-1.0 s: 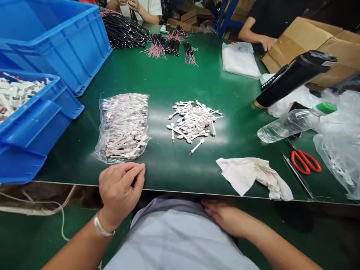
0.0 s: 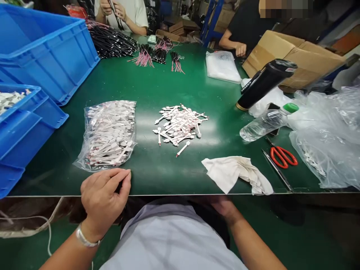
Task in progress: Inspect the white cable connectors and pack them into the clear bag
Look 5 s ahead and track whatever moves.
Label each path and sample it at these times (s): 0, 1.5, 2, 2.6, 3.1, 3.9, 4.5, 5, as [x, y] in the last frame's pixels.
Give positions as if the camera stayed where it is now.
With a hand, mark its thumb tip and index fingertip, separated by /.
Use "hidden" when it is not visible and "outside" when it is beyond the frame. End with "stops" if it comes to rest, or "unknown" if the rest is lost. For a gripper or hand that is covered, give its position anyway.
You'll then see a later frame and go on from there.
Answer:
white cable connector: hidden hidden hidden hidden hidden [197, 124] [192, 171] [182, 175]
left hand: [127, 176]/[129, 173] [125, 176]/[126, 174] [124, 175]/[126, 174] [125, 177]/[126, 175] [126, 177]/[125, 175] [152, 182]/[158, 178] [186, 181]/[185, 170] [174, 175]/[175, 183]

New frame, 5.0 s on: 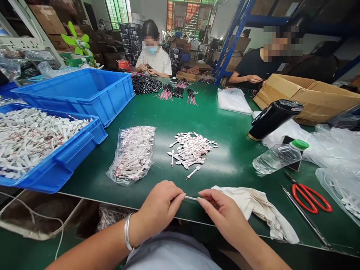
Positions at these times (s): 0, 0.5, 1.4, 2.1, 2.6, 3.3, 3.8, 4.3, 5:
white cable connector: [192, 198] [186, 203] [188, 202] [188, 202] [188, 202] [188, 202] [188, 202] [165, 195] [128, 184]
white cable connector: hidden [179, 149] [185, 191] [190, 192] [187, 198] [184, 198] [184, 198] [160, 192] [129, 183]
white cable connector: [193, 173] [193, 173] [193, 173] [193, 173] [193, 172] [189, 189] [184, 191] [163, 188] [134, 184]
left hand: [185, 195]/[185, 204] [175, 159]/[178, 159] [192, 189]/[189, 196] [184, 187]/[180, 197] [181, 200]/[184, 200] [180, 199]/[182, 188] [180, 192]/[182, 192] [180, 200]/[179, 202] [120, 187]/[127, 178]
right hand: [200, 199]/[198, 199] [201, 201]/[197, 201] [197, 192]/[191, 191] [200, 190]/[197, 195] [197, 182]/[191, 180] [195, 183]/[197, 174] [192, 188]/[193, 198] [198, 190]/[194, 190] [137, 184]/[138, 190]

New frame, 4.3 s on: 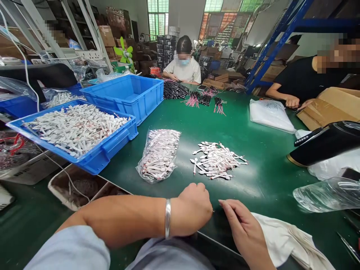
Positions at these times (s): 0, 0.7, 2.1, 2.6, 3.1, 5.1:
clear zip bag of white connectors: [159, 154] [159, 154] [162, 132] [162, 133] [159, 129] [157, 143]
white cable connector: [188, 201] [156, 181] hidden hidden hidden hidden
white cable connector: [185, 197] [156, 181] hidden hidden hidden hidden
white cable connector: [185, 192] [154, 181] hidden hidden hidden hidden
left hand: [201, 211]/[199, 212] [149, 183]/[155, 176] [136, 123]/[134, 125] [134, 97]/[133, 99] [130, 100]/[129, 102] [144, 170]/[148, 169]
right hand: [224, 205]/[217, 204] [164, 183]/[162, 190] [182, 129]/[187, 130] [187, 108]/[194, 108] [183, 107]/[190, 108] unknown

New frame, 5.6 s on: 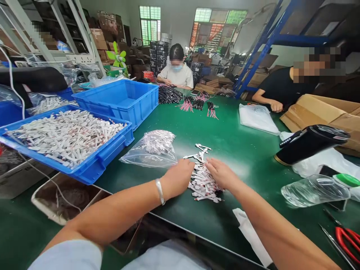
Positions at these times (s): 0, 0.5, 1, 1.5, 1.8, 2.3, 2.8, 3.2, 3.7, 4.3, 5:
pile of white cable connectors: [205, 180] [211, 171] stops
white cable connector: hidden hidden [205, 163] [215, 174] [212, 182] [214, 182] [211, 190] [207, 195] [202, 201] [205, 201] [208, 201]
white cable connector: hidden hidden hidden hidden hidden [228, 172] [231, 184] [224, 196] [207, 193] [208, 195] [210, 198]
white cable connector: hidden hidden hidden hidden hidden hidden [238, 165] [238, 165] [232, 171] [239, 181] [220, 185]
white cable connector: hidden hidden hidden hidden hidden hidden [245, 166] [245, 166] [245, 166] [245, 166] [240, 176]
left hand: [189, 171]/[193, 171] [190, 164]/[190, 165] [206, 167]/[205, 161] [213, 176]/[212, 174] [219, 173]/[213, 176] [218, 165]/[215, 174] [233, 185]/[224, 180] [227, 178]/[217, 188] [222, 180]/[217, 187] [232, 186]/[227, 187] [218, 177]/[216, 185]
right hand: [206, 164]/[205, 160] [203, 149]/[204, 147] [214, 167]/[210, 172] [222, 178]/[220, 175] [216, 189]/[214, 191] [234, 172]/[236, 176] [250, 196]/[237, 190] [231, 206]/[229, 210] [237, 173]/[240, 177] [242, 196]/[239, 198] [240, 186]/[241, 190]

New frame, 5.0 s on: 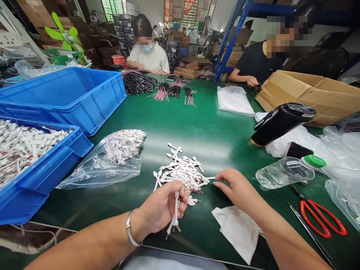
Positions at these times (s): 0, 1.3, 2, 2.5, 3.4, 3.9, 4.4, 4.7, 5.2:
white cable connector: [210, 178] [199, 203] [195, 219] [186, 230] hidden hidden hidden hidden hidden
white cable connector: hidden hidden hidden hidden [203, 201] [200, 210] [184, 226] [179, 225] hidden
white cable connector: hidden hidden hidden hidden hidden hidden [202, 179] [203, 179] [222, 194]
left hand: [185, 187]/[183, 196] [199, 202]/[194, 199] [201, 214]/[189, 212] [192, 192]/[187, 208] [196, 210]/[194, 191] [193, 200]/[184, 212] [188, 196]/[185, 209] [188, 196]/[184, 207] [198, 217]/[194, 226]
right hand: [214, 185]/[216, 188] [211, 208]/[207, 209] [198, 220]/[193, 225] [200, 203]/[198, 217] [220, 212]/[213, 208] [212, 211]/[209, 218] [201, 225]/[198, 227] [205, 181]/[206, 182] [232, 200]/[231, 204]

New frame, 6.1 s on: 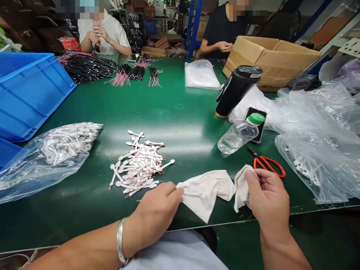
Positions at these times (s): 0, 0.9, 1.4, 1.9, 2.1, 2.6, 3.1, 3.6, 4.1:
white cable connector: [191, 194] [189, 194] [182, 193] [183, 196] [183, 198] [155, 210] [109, 221] hidden hidden
white cable connector: [168, 164] [168, 164] [168, 164] [168, 164] [168, 164] [168, 164] [165, 165] [169, 192] [164, 198]
left hand: [177, 198]/[184, 196] [178, 189]/[175, 203] [177, 189]/[178, 189] [178, 191]/[177, 197] [178, 191]/[173, 203] [163, 183]/[161, 198] [128, 183]/[129, 194] [143, 209]/[150, 192] [141, 209]/[147, 206]
right hand: [244, 172]/[245, 172] [206, 193]/[204, 203] [199, 200]/[198, 199] [199, 198]/[194, 199] [199, 196]/[196, 211] [164, 219]/[171, 241] [168, 167]/[158, 167] [155, 198]/[160, 189] [157, 201]/[158, 200]

